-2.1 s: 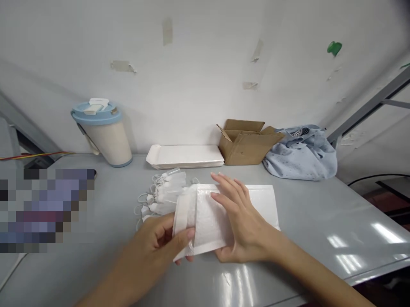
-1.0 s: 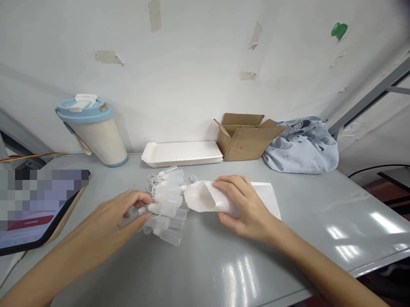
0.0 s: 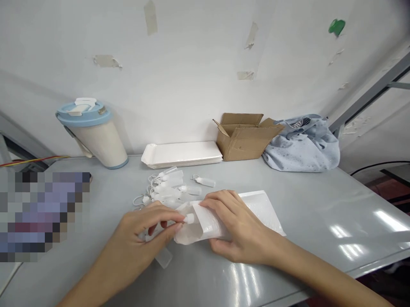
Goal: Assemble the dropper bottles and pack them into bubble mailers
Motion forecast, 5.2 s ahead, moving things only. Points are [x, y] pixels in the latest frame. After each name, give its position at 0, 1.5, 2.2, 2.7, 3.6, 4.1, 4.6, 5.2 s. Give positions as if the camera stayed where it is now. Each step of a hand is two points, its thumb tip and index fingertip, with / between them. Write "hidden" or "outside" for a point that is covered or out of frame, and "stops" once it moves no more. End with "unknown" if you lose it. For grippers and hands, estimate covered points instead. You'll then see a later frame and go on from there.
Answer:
white bubble mailer: [231, 217] [233, 209] [234, 224] [230, 224] [222, 207] [227, 202] [224, 215] [225, 217]
small translucent dropper bottle: hidden [177, 211] [195, 227] hidden hidden hidden hidden hidden
small translucent dropper bottle: hidden hidden [167, 211] [166, 211] [164, 211] [161, 196] [187, 218] [190, 223]
left hand: [181, 224]/[184, 224] [159, 211]/[157, 220] [191, 231]/[195, 247] [185, 224]/[177, 222] [159, 215]/[160, 211] [140, 202]/[141, 213] [180, 223]/[185, 230] [180, 222]/[178, 226]
right hand: [215, 237]/[200, 209] [218, 220]/[205, 197] [211, 241]/[196, 216] [213, 241]/[198, 216] [224, 221]/[206, 190] [226, 214]/[209, 186] [217, 227]/[200, 202] [216, 226]/[201, 200]

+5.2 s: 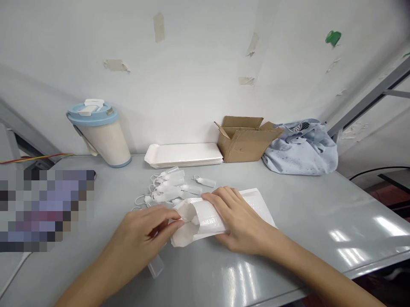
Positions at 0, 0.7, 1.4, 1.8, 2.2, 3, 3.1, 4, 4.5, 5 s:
white bubble mailer: [224, 216] [214, 239] [212, 219] [226, 209] [242, 195] [246, 178] [247, 177] [246, 173] stops
white bubble mailer: [184, 153] [184, 153] [184, 153] [184, 153] [184, 153] [185, 154] [185, 153] [200, 177] [216, 214] [222, 219]
left hand: [181, 219]/[179, 223] [186, 240]/[181, 242] [180, 204]/[183, 201] [186, 232]/[200, 215] [208, 197]/[203, 214] [207, 159]/[204, 154] [203, 159]/[200, 153] [162, 168]/[160, 161] [187, 210]/[189, 201] [192, 216]/[188, 229]
right hand: [216, 225]/[201, 199] [211, 242]/[193, 217] [215, 223]/[201, 206] [213, 215]/[200, 207] [225, 191]/[226, 182] [243, 186]/[236, 172] [246, 184]/[235, 172] [234, 187]/[225, 195] [210, 232]/[201, 195] [210, 240]/[199, 202]

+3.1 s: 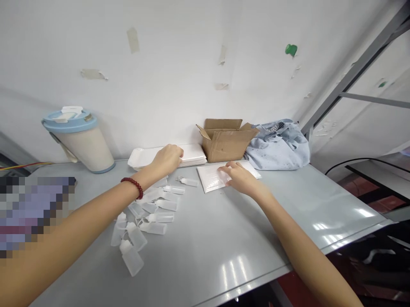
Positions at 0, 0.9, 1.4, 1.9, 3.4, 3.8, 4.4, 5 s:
white bubble mailer: [167, 155] [175, 175] [187, 207] [192, 211] [198, 195] [201, 192] [196, 202] [196, 199]
small translucent dropper bottle: hidden hidden hidden hidden [151, 200] [151, 188] [166, 201] hidden
left hand: [186, 160]/[184, 155] [141, 170]/[140, 164] [164, 207]/[168, 199] [169, 213]/[167, 226] [151, 203]/[154, 196] [144, 191]/[139, 187] [158, 206]/[166, 201] [158, 207]/[165, 207]
right hand: [229, 182]/[219, 171] [212, 184]/[205, 192] [191, 228]/[180, 193] [190, 235]/[176, 199] [202, 205]/[190, 186] [204, 201]/[193, 183] [198, 215]/[183, 195] [200, 212]/[184, 193]

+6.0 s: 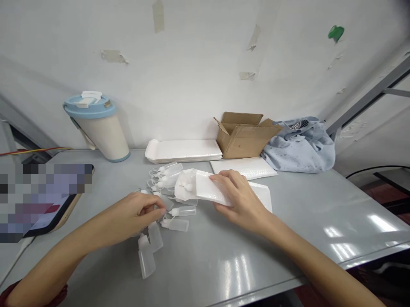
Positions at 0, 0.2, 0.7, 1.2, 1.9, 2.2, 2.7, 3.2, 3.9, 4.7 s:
white bubble mailer: [224, 190] [223, 191] [223, 191] [224, 189] [221, 197] [221, 201] [227, 187] [226, 189] [220, 198] [219, 209]
small translucent dropper bottle: [184, 211] [184, 211] [187, 212] [167, 192] [183, 194] hidden hidden hidden hidden hidden
small translucent dropper bottle: [176, 224] [177, 223] [181, 222] [183, 223] [183, 223] [183, 223] [184, 225] [170, 182] [183, 200] hidden
right hand: [221, 201]/[210, 180] [221, 201]/[210, 181] [220, 201]/[210, 180] [222, 200]/[211, 179] [218, 209]/[205, 188] [218, 211]/[204, 190] [223, 195]/[214, 176] [223, 198]/[212, 178] [219, 210]/[205, 189] [211, 217]/[198, 197]

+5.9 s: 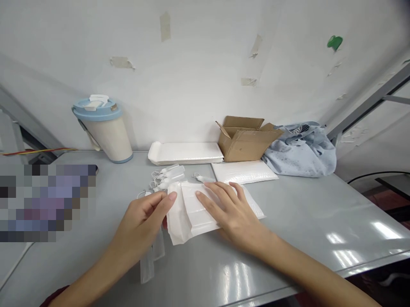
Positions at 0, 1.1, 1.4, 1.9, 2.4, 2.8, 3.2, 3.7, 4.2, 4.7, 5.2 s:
white bubble mailer: [215, 210] [237, 219] [250, 221] [265, 175] [255, 169] [252, 171] [251, 172] [256, 168] stops
white bubble mailer: [186, 152] [186, 152] [186, 152] [186, 152] [186, 152] [185, 151] [186, 151] [199, 160] [198, 170] [228, 219] [230, 211]
left hand: [175, 192]/[166, 220] [190, 227]/[203, 221] [199, 222]/[205, 232] [237, 177]/[235, 184] [213, 162]/[210, 158] [197, 157]/[195, 153] [197, 156]/[195, 152] [199, 166]/[203, 172] [157, 162]/[160, 159] [198, 212]/[193, 211] [188, 197]/[183, 210]
right hand: [221, 209]/[199, 194] [211, 218]/[210, 224] [219, 211]/[220, 222] [237, 170]/[234, 166] [231, 184]/[237, 167] [236, 175]/[227, 164] [223, 185]/[218, 169] [225, 175]/[228, 163] [238, 178]/[229, 180] [207, 241]/[196, 203] [220, 218]/[209, 192]

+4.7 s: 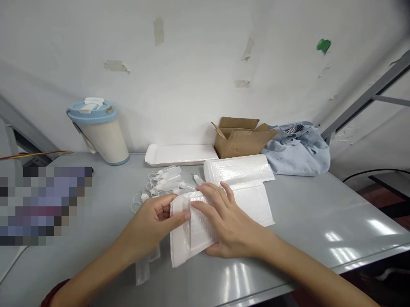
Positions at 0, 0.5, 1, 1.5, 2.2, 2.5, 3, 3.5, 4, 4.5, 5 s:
white bubble mailer: [222, 217] [224, 210] [250, 183] [251, 186] [252, 180] [254, 182] [229, 202] [225, 197] stops
small translucent dropper bottle: hidden hidden [183, 184] [194, 169] hidden hidden hidden hidden hidden hidden hidden
small translucent dropper bottle: [199, 181] [199, 181] hidden hidden [199, 181] [191, 177] [193, 195] hidden hidden hidden hidden
small translucent dropper bottle: [142, 269] [142, 269] [142, 269] [142, 269] [142, 269] [142, 269] [142, 269] [142, 269] [163, 241] [156, 219] [185, 189]
small translucent dropper bottle: [155, 244] [155, 244] [155, 244] [155, 244] [155, 244] [155, 244] [155, 244] [155, 244] [168, 222] [166, 225] [166, 225]
left hand: [193, 212]/[189, 212] [184, 197]/[179, 210] [181, 183]/[181, 186] [186, 167]/[187, 172] [204, 182]/[204, 178] [188, 178]/[190, 178] [183, 203]/[198, 193] [124, 238]/[140, 238] [142, 239]/[146, 246] [157, 210]/[147, 229] [170, 196]/[174, 205]
right hand: [203, 242]/[191, 204] [216, 217]/[204, 192] [228, 188]/[223, 167] [228, 191]/[221, 170] [227, 181]/[226, 162] [230, 180]/[227, 162] [213, 208]/[204, 187] [216, 206]/[206, 186] stops

